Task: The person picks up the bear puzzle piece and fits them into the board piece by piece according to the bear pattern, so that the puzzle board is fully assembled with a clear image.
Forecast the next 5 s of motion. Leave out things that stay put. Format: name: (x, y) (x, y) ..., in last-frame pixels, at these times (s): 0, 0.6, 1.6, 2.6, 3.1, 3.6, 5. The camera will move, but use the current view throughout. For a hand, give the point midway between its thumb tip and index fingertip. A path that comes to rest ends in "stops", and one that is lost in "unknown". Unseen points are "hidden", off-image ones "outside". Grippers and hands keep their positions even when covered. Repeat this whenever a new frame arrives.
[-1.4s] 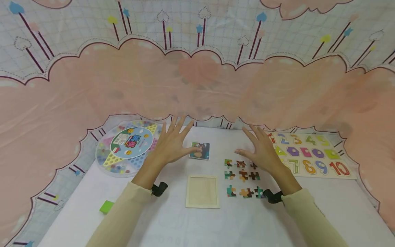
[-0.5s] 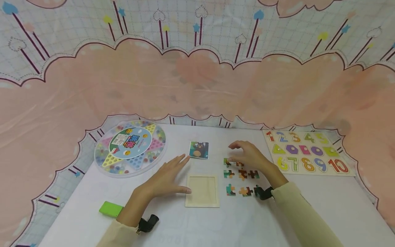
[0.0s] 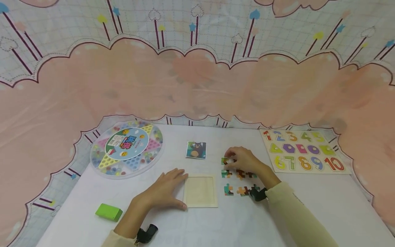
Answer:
green corner puzzle piece: (225, 161) (224, 162) (215, 160) (194, 182) stops
right hand: (220, 162) (221, 164) (212, 164) (191, 183) (188, 183) (188, 183) (193, 177)

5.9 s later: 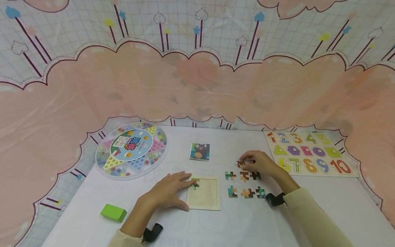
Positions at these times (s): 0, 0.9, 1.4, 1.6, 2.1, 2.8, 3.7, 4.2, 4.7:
bear face puzzle piece: (241, 164) (241, 164) (242, 162) (241, 161) (227, 169) (210, 178) (205, 182) stops
right hand: (236, 164) (237, 165) (238, 164) (237, 161) (223, 170) (204, 180) (198, 185) stops

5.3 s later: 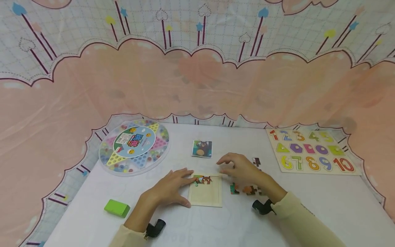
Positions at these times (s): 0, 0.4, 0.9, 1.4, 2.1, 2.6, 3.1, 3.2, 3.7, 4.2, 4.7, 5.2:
dark purple corner puzzle piece: (256, 161) (256, 161) (256, 161) (257, 161) (249, 161) (228, 172) (216, 179) stops
right hand: (215, 168) (244, 156) (250, 160) (251, 162) (242, 162) (221, 174) (210, 181) (209, 182) stops

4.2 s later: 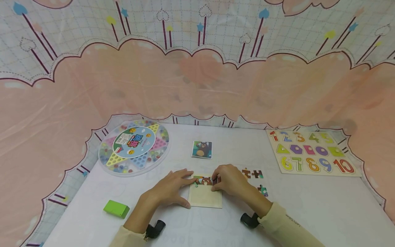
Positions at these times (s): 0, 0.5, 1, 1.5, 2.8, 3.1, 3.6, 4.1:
teal edge puzzle piece: (232, 174) (232, 174) (232, 174) (232, 174) (232, 174) (232, 174) (227, 171) (216, 180)
right hand: (207, 185) (207, 185) (208, 185) (211, 179) (227, 176) (228, 177) (223, 174) (212, 183)

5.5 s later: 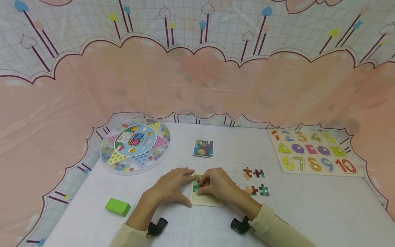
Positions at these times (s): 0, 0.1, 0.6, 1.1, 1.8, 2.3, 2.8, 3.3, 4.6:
right hand: (194, 189) (194, 189) (195, 190) (195, 189) (198, 184) (229, 171) (240, 175) stops

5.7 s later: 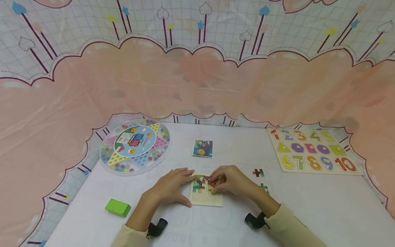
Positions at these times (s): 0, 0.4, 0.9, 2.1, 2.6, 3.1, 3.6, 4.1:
square wooden puzzle board: (206, 190) (206, 190) (206, 190) (206, 190) (206, 190) (206, 187) (207, 182) (206, 182)
right hand: (206, 187) (202, 189) (200, 190) (204, 185) (241, 167) (254, 174) stops

